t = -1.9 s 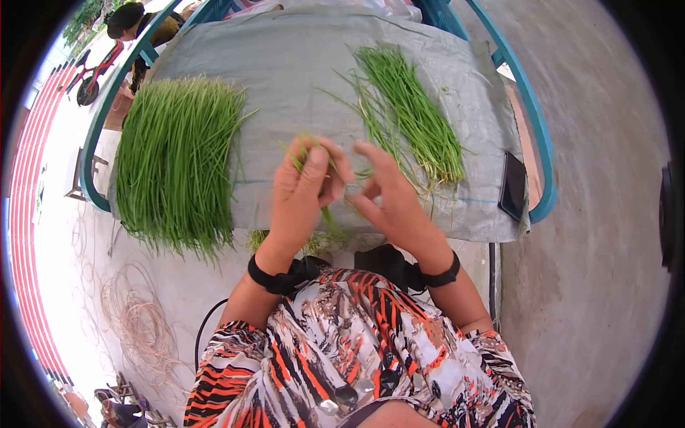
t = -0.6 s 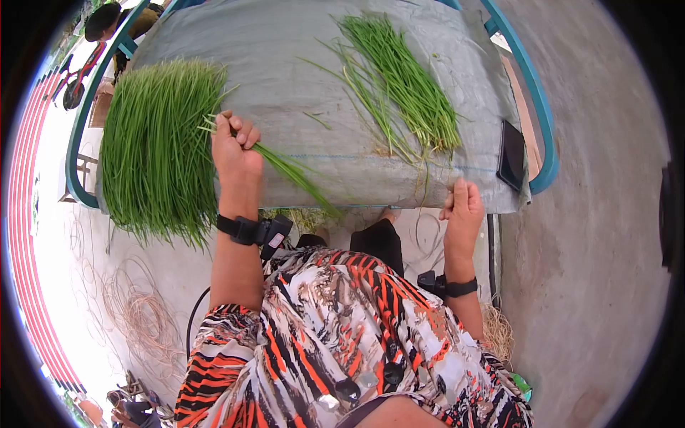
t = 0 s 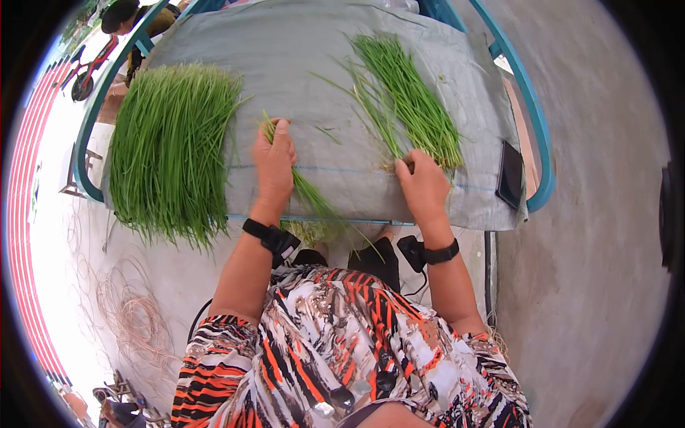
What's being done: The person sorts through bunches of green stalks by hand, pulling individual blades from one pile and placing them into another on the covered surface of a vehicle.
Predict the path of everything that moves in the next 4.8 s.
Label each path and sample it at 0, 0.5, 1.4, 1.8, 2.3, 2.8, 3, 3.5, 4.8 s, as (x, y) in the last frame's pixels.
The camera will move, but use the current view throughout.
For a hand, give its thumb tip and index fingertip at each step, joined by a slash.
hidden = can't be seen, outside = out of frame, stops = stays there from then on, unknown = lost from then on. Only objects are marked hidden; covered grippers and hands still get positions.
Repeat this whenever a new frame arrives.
small bunch of green chives: (298, 180) (297, 172) (345, 226) (247, 196) (250, 178) (281, 204) (254, 194) (258, 206) (347, 186)
single chive stalk: hidden (384, 140) (377, 176) (308, 185) (285, 178) (299, 192) (296, 190) hidden hidden
left hand: (283, 121)/(288, 122) (299, 128)/(295, 125) (383, 216)/(399, 199) (185, 166)/(193, 157) (178, 155)/(188, 147) (229, 166)/(238, 155) (188, 171)/(197, 162) (208, 161)/(217, 154) (373, 159)/(373, 163)
right hand: (399, 163)/(408, 164) (425, 172)/(425, 165) (385, 210)/(380, 177) (393, 201)/(389, 210) (396, 214)/(395, 201) (340, 215)/(336, 214) (373, 215)/(373, 219) (406, 155)/(409, 151) (386, 193)/(382, 185)

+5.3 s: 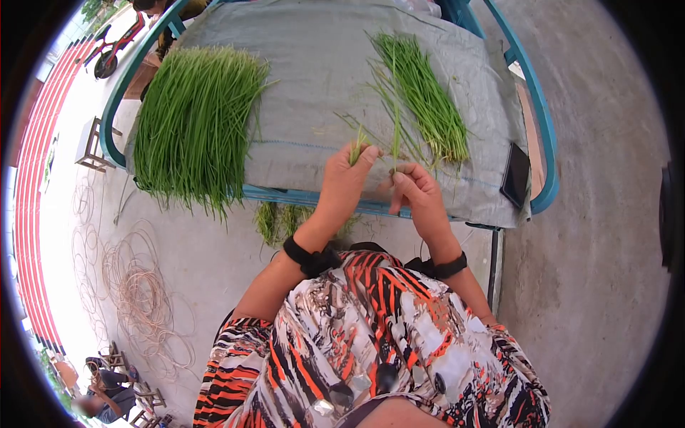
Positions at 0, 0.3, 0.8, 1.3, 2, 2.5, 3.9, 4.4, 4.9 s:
small bunch of green chives: (351, 180) (356, 182) (354, 195) (326, 209) (342, 209) (321, 206) (351, 192) (348, 194) (347, 188)
single chive stalk: (396, 134) (403, 131) (424, 132) (421, 133) (358, 186) (320, 181) hidden hidden hidden
left hand: (373, 150)/(376, 159) (379, 160)/(380, 166) (391, 178)/(388, 181) (370, 204)/(373, 192) (374, 212)/(381, 204) (348, 198)/(354, 187) (379, 163)/(377, 169) (378, 168)/(372, 178) (375, 158)/(380, 161)
right hand: (398, 175)/(393, 173) (405, 169)/(397, 169) (417, 163)/(411, 162) (419, 167)/(413, 165) (396, 205)/(395, 210) (397, 194)/(398, 198) (427, 148)/(413, 124) (384, 177)/(394, 137) (383, 176)/(375, 182)

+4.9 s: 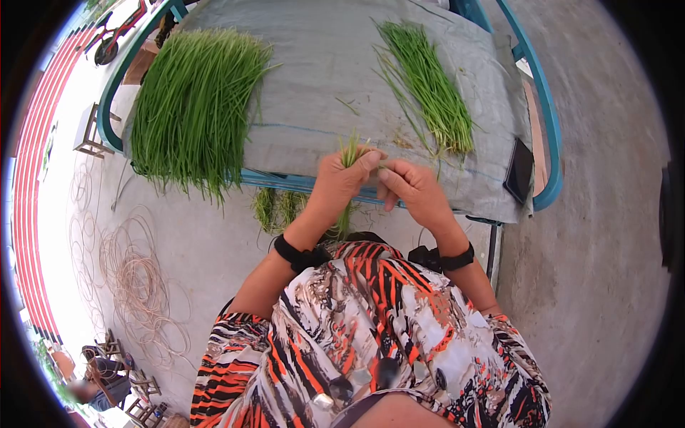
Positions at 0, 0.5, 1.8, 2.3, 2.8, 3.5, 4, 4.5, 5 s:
small bunch of green chives: (346, 184) (344, 185) (365, 193) (365, 193) (361, 194) (367, 194) (340, 177) (302, 161) (318, 155)
left hand: (375, 154)/(380, 157) (366, 149)/(377, 154) (391, 170)/(392, 189) (392, 173)/(387, 195) (386, 169)/(383, 186) (393, 179)/(393, 200) (323, 111)/(337, 121) (291, 97)/(310, 101) (340, 113)/(349, 112)
right hand: (383, 172)/(375, 178) (385, 162)/(375, 173) (399, 151)/(392, 137) (396, 159)/(387, 148) (394, 161)/(379, 156) (388, 160)/(372, 172) (359, 211)/(356, 207) (434, 161)/(439, 157) (434, 158)/(427, 152)

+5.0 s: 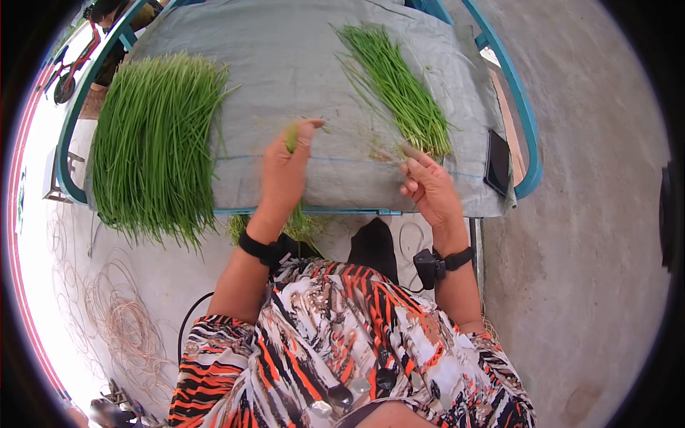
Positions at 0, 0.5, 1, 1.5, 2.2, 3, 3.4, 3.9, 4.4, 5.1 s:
small bunch of green chives: (293, 177) (326, 192) (336, 191) (293, 164) (296, 176) (338, 193) (329, 193) (335, 193) (275, 151) (279, 168)
single chive stalk: hidden (344, 151) (369, 164) (306, 141) hidden hidden hidden hidden hidden hidden
single chive stalk: hidden hidden hidden hidden hidden (365, 154) (345, 148) (352, 146) (320, 139) (324, 153)
left hand: (311, 129)/(320, 126) (368, 184)/(382, 171) (348, 124)/(368, 130) (271, 109)/(284, 104) (276, 116)/(292, 120) (382, 182)/(402, 158) (377, 193)/(392, 184) (369, 192)/(397, 178) (256, 93)/(267, 88) (245, 111)/(255, 107)
right hand: (412, 161)/(404, 155) (400, 175)/(398, 168) (373, 183)/(367, 185) (388, 196)/(385, 212) (416, 136)/(421, 133) (411, 182)/(411, 178) (404, 197)/(401, 189) (402, 190)/(412, 159) (385, 188)/(377, 195) (413, 189)/(407, 196)

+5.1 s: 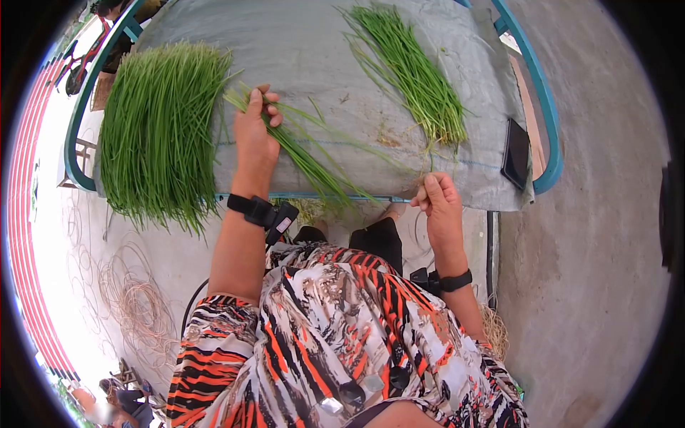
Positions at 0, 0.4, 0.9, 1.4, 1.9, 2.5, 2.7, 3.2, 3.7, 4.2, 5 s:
small bunch of green chives: (291, 150) (289, 146) (286, 143) (293, 146) (294, 149) (294, 156) (329, 162) (346, 180) (347, 177) (360, 185) (353, 173)
single chive stalk: (337, 135) (318, 127) hidden hidden hidden hidden hidden hidden hidden hidden hidden
single chive stalk: hidden hidden hidden hidden hidden (412, 112) (395, 111) (350, 121) (340, 123) (359, 116) (355, 128)
left hand: (255, 92)/(265, 87) (252, 90)/(264, 87) (257, 89)/(269, 85) (261, 89)/(274, 85) (267, 88)/(281, 85) (281, 94)/(286, 94) (358, 129)/(363, 107) (389, 178)/(403, 170) (389, 172)/(395, 160) (401, 180)/(413, 157) (405, 171)/(410, 162)
right hand: (431, 176)/(424, 182) (388, 204)/(387, 197) (356, 190)/(365, 184) (367, 199)/(368, 197) (431, 142)/(437, 134) (459, 139)/(453, 141) (458, 159)/(454, 160) (424, 181)/(422, 179) (437, 187)/(431, 186) (394, 163)/(391, 158) (397, 201)/(392, 200)

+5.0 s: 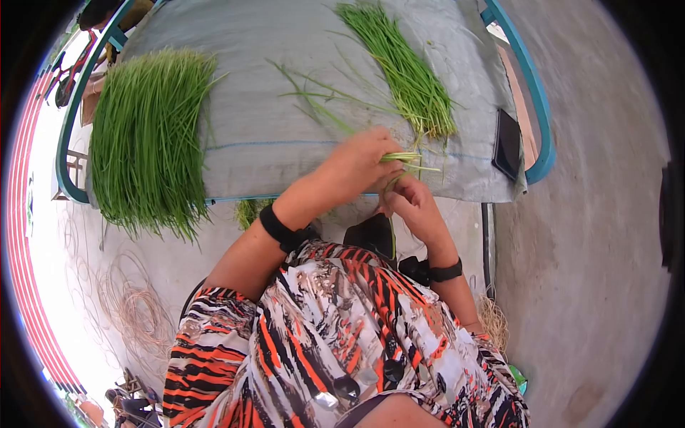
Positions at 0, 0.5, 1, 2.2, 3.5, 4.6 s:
small bunch of green chives: (342, 171) (338, 165) (342, 171) (230, 174) (285, 175) (321, 177)
single chive stalk: (342, 126) (335, 121) (340, 126) (306, 139) hidden hidden
left hand: (394, 167)/(399, 157) (386, 158)/(384, 152) (384, 169)/(391, 158) (225, 118)/(248, 110) (289, 121)/(300, 123) (355, 159)/(375, 130)
right hand: (388, 197)/(383, 197) (420, 220)/(410, 218) (422, 178)/(415, 185) (360, 169)/(352, 171) (420, 122)/(423, 116) (398, 136)/(396, 129)

